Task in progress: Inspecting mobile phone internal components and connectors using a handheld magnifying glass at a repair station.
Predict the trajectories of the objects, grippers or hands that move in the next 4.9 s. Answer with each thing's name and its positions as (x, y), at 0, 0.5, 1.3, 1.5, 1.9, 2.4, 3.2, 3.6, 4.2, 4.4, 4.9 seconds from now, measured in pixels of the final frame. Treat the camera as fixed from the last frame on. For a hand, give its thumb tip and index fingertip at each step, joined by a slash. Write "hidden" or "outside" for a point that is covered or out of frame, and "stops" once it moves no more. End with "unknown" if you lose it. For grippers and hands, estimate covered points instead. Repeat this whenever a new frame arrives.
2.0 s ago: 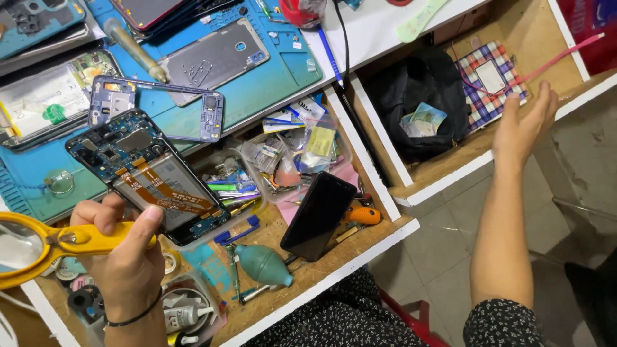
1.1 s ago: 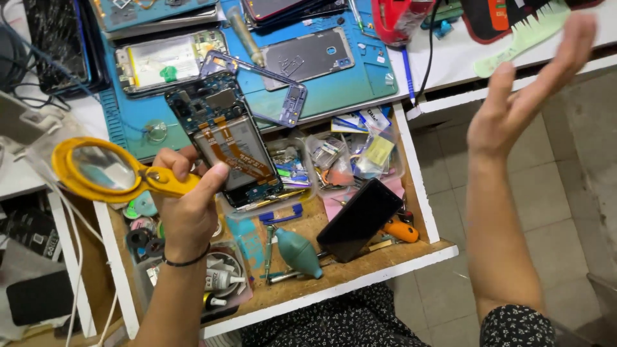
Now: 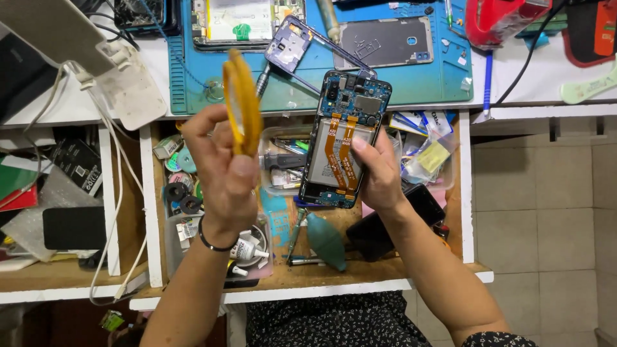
yellow magnifying glass: (243, 111) (357, 162) (366, 181) (367, 180) (368, 183) (369, 182) (313, 133) (314, 157) (326, 195) (319, 207) (328, 227)
opened smartphone with orange flex cables: (345, 140) (355, 137) (370, 156) (373, 158) (375, 159) (378, 160) (379, 121) (387, 112) (402, 106) (400, 108) (397, 115)
left hand: (247, 153)/(233, 109) (337, 183)/(338, 162) (340, 196)/(328, 167) (341, 195)/(328, 167) (343, 196)/(329, 167) (345, 196)/(330, 165) (314, 161)/(291, 153) (315, 181)/(290, 165) (317, 206)/(309, 186) (316, 202)/(309, 192) outside
right hand: (351, 151)/(349, 136) (374, 169)/(372, 151) (404, 169)/(388, 176) (405, 173)/(394, 164) (407, 173)/(381, 181) (410, 167)/(383, 171) (385, 129)/(403, 92) (398, 114)/(452, 65) (411, 112)/(399, 106) (408, 113)/(395, 109) (407, 117)/(392, 116)

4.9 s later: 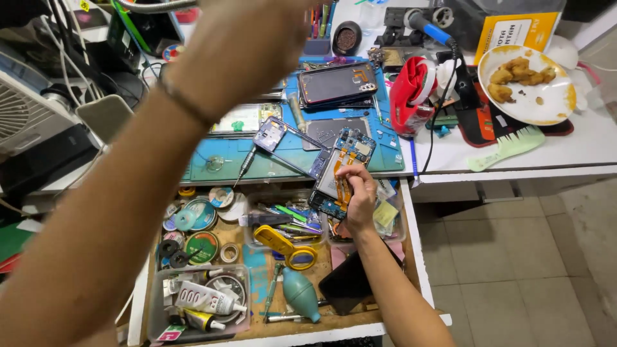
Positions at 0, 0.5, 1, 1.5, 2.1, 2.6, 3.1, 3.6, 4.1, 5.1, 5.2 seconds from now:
left hand: (303, 64)/(327, 48) (298, 194)/(286, 144) (267, 199)/(259, 170) (297, 196)/(297, 156) (300, 217)/(303, 196) (380, 330)/(368, 338) (305, 233)/(287, 199) (282, 215)/(259, 184) (269, 214)/(261, 182) (283, 209)/(288, 188) (282, 208)/(286, 187)
right hand: (350, 175)/(338, 174) (343, 176)/(331, 175) (345, 178)/(333, 177) (346, 179)/(334, 177) (345, 177)/(333, 178) (348, 179)/(337, 180) (343, 179)/(332, 177) (343, 180)/(332, 179) (344, 180)/(332, 178) (340, 181)/(328, 179) (340, 181)/(327, 179)

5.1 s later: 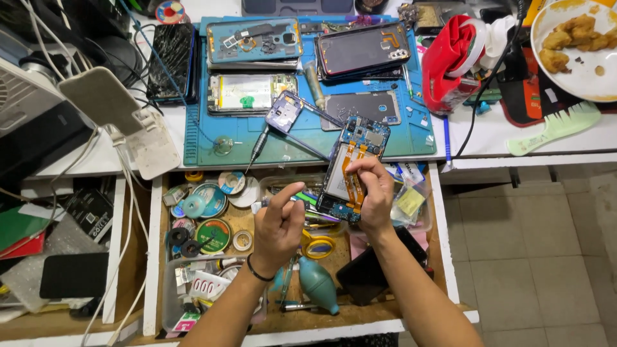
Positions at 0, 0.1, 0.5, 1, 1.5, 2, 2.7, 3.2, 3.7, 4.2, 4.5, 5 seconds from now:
opened smartphone with orange flex cables: (354, 168) (351, 172) (331, 185) (323, 192) (313, 190) stops
left hand: (296, 206)/(302, 183) (295, 205)/(300, 182) (285, 194)/(283, 163) (302, 202)/(303, 178) (299, 203)/(293, 177) (298, 203)/(292, 177) (298, 201)/(292, 177) (304, 204)/(300, 178) (300, 205)/(294, 181) stops
right hand: (361, 173)/(347, 171) (361, 173)/(346, 172) (341, 185)/(369, 138) (325, 194)/(363, 142) (323, 187)/(324, 151) (327, 179)/(316, 159) (331, 178)/(316, 161) (339, 173)/(327, 188) (343, 166)/(327, 188) (346, 172)/(321, 175) (340, 174)/(320, 179) (340, 173)/(319, 173)

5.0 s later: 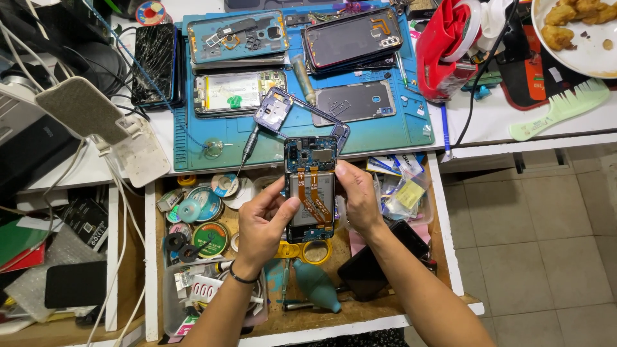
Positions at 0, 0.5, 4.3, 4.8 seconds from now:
opened smartphone with orange flex cables: (309, 189) (309, 190) (325, 181) (313, 184)
right hand: (336, 167)/(314, 168) (339, 168)/(319, 165) (331, 184)/(336, 141) (320, 185)/(335, 135)

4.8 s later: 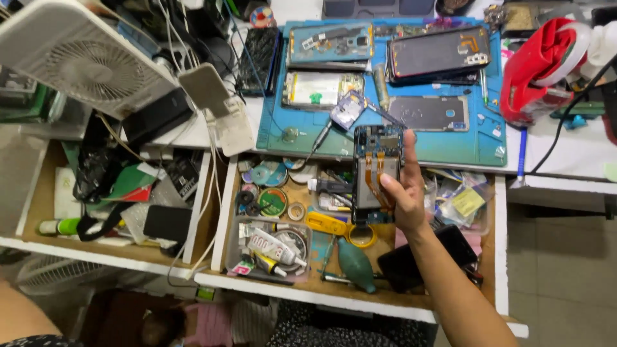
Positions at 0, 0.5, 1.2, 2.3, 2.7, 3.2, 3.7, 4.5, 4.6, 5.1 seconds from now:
opened smartphone with orange flex cables: (378, 174) (438, 141) (418, 161) (407, 155) (395, 161) (388, 165) (418, 169) (408, 154) (403, 156) (415, 163)
black and yellow probe tool with blue wire: hidden (280, 285) (331, 204) (288, 143) (324, 182) (370, 187) (386, 181) (343, 189) (340, 184) (346, 197)
right hand: (385, 176)/(408, 133) (436, 159)/(425, 146) (436, 159)/(422, 151) (415, 161)/(472, 124) (394, 169)/(406, 146) (380, 174)/(392, 157) (403, 182)/(381, 155) (392, 181)/(437, 136) (387, 174)/(450, 127) (394, 172)/(452, 127)

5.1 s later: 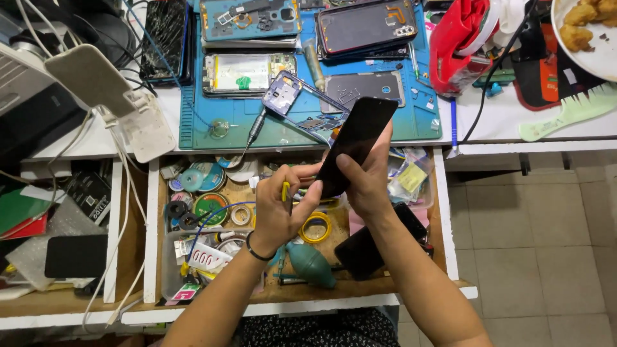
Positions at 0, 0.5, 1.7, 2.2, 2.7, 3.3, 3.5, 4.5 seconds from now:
opened smartphone with orange flex cables: (355, 147) (359, 148) (357, 155) (350, 163) (332, 179) (324, 182) (325, 186) (349, 144)
black and yellow probe tool with blue wire: (286, 193) (285, 187) (337, 225) (268, 150) (258, 132) (255, 143) (255, 147) (335, 191)
left hand: (323, 182)/(294, 201) (320, 179)/(291, 199) (336, 181)/(320, 189) (312, 149)/(292, 127) (303, 151)/(280, 160) (299, 150)/(273, 169) (300, 153)/(274, 171) (333, 193)/(317, 178)
right hand: (335, 158)/(386, 104) (339, 158)/(403, 102) (349, 196)/(351, 105) (393, 143)/(320, 122) (360, 129)/(301, 157) (337, 143)/(318, 169) (332, 149)/(318, 175) (377, 132)/(341, 124)

